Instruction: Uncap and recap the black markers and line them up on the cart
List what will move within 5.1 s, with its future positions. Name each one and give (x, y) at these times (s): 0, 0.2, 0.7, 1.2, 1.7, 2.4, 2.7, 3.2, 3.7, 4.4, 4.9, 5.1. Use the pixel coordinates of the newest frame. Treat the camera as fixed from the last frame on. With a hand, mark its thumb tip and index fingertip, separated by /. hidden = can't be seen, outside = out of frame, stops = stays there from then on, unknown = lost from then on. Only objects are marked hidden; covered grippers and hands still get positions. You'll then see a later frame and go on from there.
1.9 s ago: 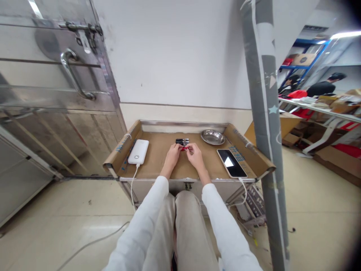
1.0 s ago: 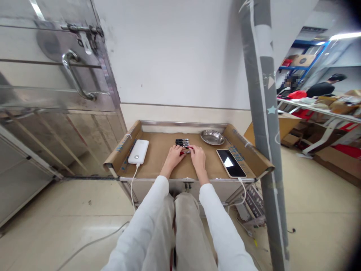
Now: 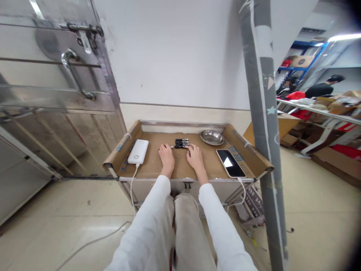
black marker: (182, 147) (182, 147) (182, 147) (183, 149) (183, 150) (182, 150) (170, 147) (166, 149) stops
left hand: (167, 148)/(170, 148) (168, 148)/(171, 147) (172, 161)/(177, 159) (179, 151)/(181, 149) (180, 152)/(182, 150) (182, 151)/(182, 151) (173, 147)/(172, 146) (167, 149)/(168, 149) (173, 149)/(176, 147) (181, 148)/(182, 149) stops
right hand: (189, 152)/(186, 148) (190, 152)/(186, 148) (190, 152)/(189, 150) (187, 152)/(185, 152) (184, 153)/(183, 153) (189, 150)/(187, 149) (186, 153)/(183, 141) (188, 151)/(186, 145) (189, 150)/(188, 147) (188, 149)/(187, 149) stops

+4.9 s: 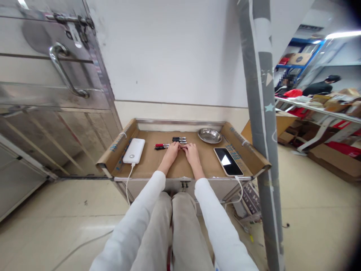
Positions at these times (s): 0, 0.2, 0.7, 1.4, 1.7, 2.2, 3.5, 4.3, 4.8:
black marker: (180, 145) (180, 146) (181, 146) (181, 148) (179, 146) (163, 149) stops
black marker: (179, 141) (179, 141) (179, 141) (179, 141) (179, 141) (179, 141) (179, 141) (185, 147) (180, 146)
left hand: (179, 147)/(181, 148) (178, 147)/(180, 148) (177, 148)/(182, 144) (180, 150)/(180, 149) (179, 148)/(179, 147) (165, 150)/(166, 148) (179, 145)/(180, 147) (186, 149)/(187, 147) (182, 148)/(180, 147)

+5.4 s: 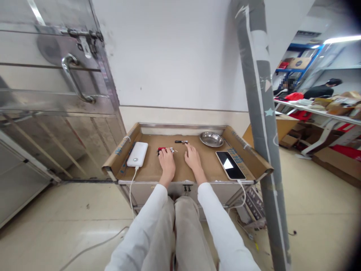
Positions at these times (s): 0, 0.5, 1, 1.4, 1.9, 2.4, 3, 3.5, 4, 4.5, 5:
black marker: (182, 142) (182, 142) (182, 142) (182, 142) (182, 142) (182, 145) (185, 150) (177, 149) (165, 156) stops
left hand: (170, 153)/(168, 152) (171, 155)/(172, 151) (180, 152)/(180, 152) (181, 150)/(182, 151) (183, 149)/(187, 149) (186, 150)/(187, 146) (183, 152)/(184, 151) (181, 150)/(182, 148) (169, 156)/(168, 153) (178, 156)/(180, 153) (183, 156)/(186, 154)
right hand: (188, 153)/(185, 144) (188, 148)/(186, 143) (189, 150)/(188, 150) (189, 150)/(188, 151) (189, 151)/(188, 151) (195, 151)/(194, 150) (194, 150)/(192, 150) (188, 154)/(185, 143) (189, 155)/(189, 148) (190, 155)/(188, 152) (191, 156)/(189, 152)

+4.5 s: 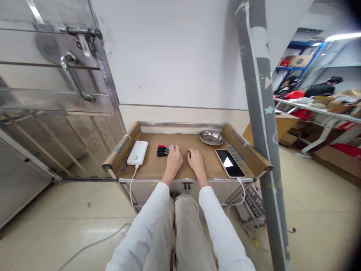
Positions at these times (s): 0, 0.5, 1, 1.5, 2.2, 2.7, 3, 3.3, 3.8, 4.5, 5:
black marker: (164, 156) (164, 156) (164, 156) (165, 154) (183, 148) (183, 147) (184, 146) (182, 144) (179, 145) (183, 148) (183, 147)
left hand: (178, 154)/(180, 152) (183, 154)/(186, 152) (182, 154)/(186, 152) (169, 153)/(169, 149) (183, 149)/(186, 146) (182, 146)/(180, 142) (182, 144)/(181, 140) (180, 143)/(179, 139) (177, 144)/(178, 144) (182, 150)/(184, 150) (180, 148)/(179, 147)

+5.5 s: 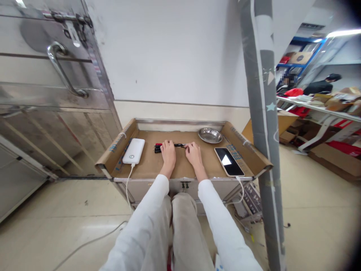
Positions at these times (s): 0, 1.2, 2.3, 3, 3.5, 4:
black marker: (159, 152) (177, 148) (176, 147) stops
left hand: (172, 145)/(173, 144) (179, 148)/(176, 144) (170, 143)/(170, 138) stops
right hand: (189, 149)/(185, 148) (181, 152)/(179, 150) (182, 151)/(181, 150) (183, 151)/(180, 151) (182, 151)/(180, 150) (188, 146)/(186, 146)

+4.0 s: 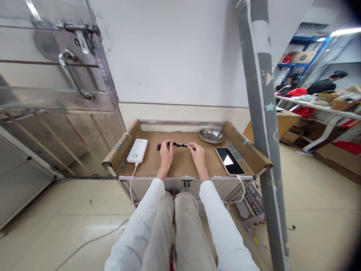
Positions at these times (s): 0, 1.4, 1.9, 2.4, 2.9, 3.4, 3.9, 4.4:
black marker: (159, 150) (159, 150) (164, 148) (164, 149) (177, 147) (177, 146) (180, 146) (180, 150)
left hand: (171, 143)/(172, 142) (178, 147)/(179, 148) (167, 148)/(166, 147) (169, 149)/(168, 148) (181, 147)/(177, 142) (174, 144)/(173, 139) (176, 146)/(176, 145) (176, 151)/(180, 150)
right hand: (189, 146)/(188, 146) (187, 152)/(182, 149) (187, 148)/(185, 150) (187, 150)/(183, 145) (183, 151)/(180, 149) (184, 151)/(181, 148) (188, 146)/(186, 146) (183, 152)/(182, 150)

